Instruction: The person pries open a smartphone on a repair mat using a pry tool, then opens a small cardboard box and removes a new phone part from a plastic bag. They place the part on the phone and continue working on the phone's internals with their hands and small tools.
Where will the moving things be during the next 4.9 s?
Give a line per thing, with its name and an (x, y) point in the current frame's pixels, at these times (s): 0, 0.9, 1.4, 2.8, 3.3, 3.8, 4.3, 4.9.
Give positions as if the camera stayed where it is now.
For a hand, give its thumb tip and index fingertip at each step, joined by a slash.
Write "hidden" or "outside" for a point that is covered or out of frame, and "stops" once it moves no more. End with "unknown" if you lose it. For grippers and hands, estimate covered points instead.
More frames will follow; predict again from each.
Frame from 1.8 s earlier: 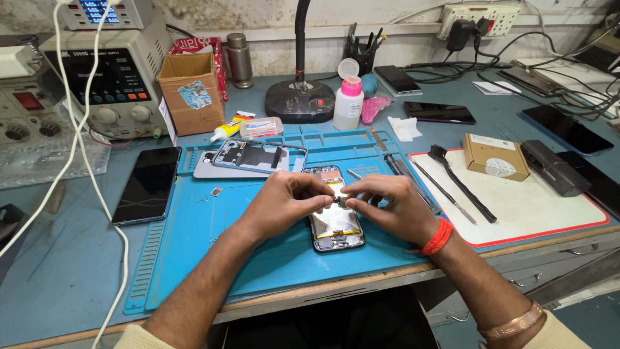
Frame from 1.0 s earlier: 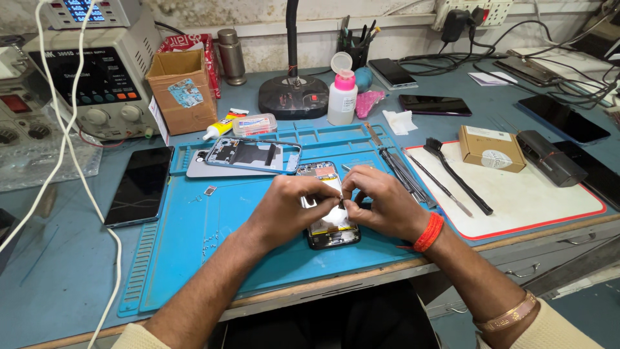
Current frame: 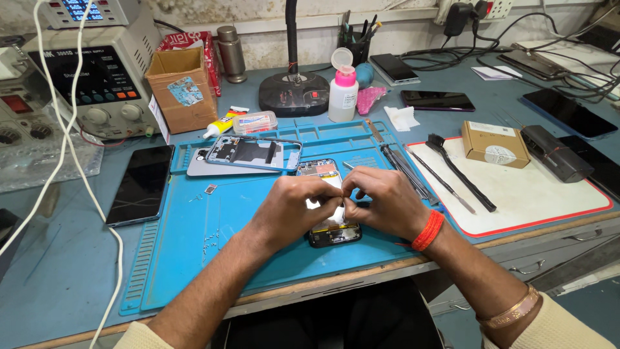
small phone circuit board: (343, 200) (335, 183) (332, 184) (341, 181) (370, 150) (364, 180) (367, 226) (375, 230)
left hand: (337, 203)/(340, 194) (324, 184)/(329, 171) (322, 182)/(327, 171) (330, 196)/(333, 183) (352, 236)/(350, 217) (348, 223)/(349, 211) (347, 222)/(352, 215) (350, 222)/(354, 214)
right hand: (345, 202)/(348, 192) (364, 169)/(366, 168) (364, 179)/(364, 181) (357, 184)/(354, 175) (382, 157)/(383, 147) (379, 189)/(378, 178) (385, 231)/(380, 223) (387, 237)/(381, 223)

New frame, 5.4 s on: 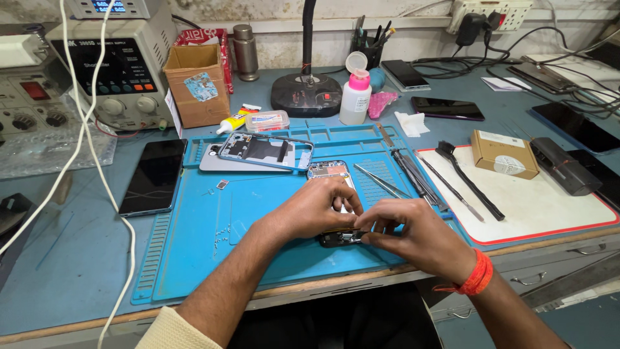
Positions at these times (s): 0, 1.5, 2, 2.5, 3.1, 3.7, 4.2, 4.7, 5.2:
left hand: (356, 224)/(360, 215) (354, 222)/(361, 215) (353, 220)/(360, 212) (340, 246)/(338, 235) (341, 249)/(340, 242) (341, 250)/(345, 240) (336, 247)/(340, 240) (329, 246)/(342, 238) (339, 247)/(341, 234)
right hand: (365, 241)/(359, 228) (362, 238)/(354, 229) (363, 247)/(354, 234) (363, 247)/(353, 234) (372, 250)/(374, 237) (366, 251)/(356, 233) stops

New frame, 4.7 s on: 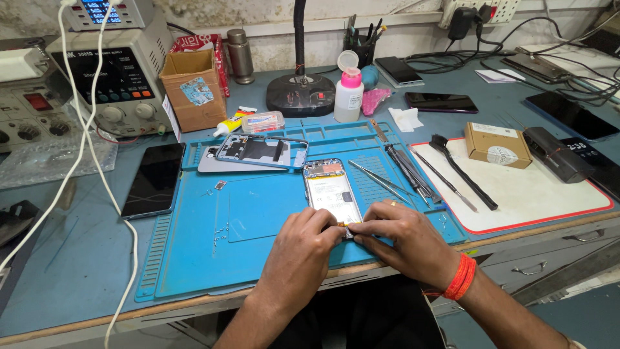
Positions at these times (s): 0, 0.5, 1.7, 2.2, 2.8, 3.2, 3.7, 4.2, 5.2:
right hand: (360, 242)/(350, 228) (355, 234)/(352, 226) (367, 248)/(353, 232) (374, 247)/(370, 237) (362, 248)/(354, 225) (354, 244)/(354, 227) (357, 235)/(355, 226) (358, 234)/(356, 229) (364, 249)/(350, 236)

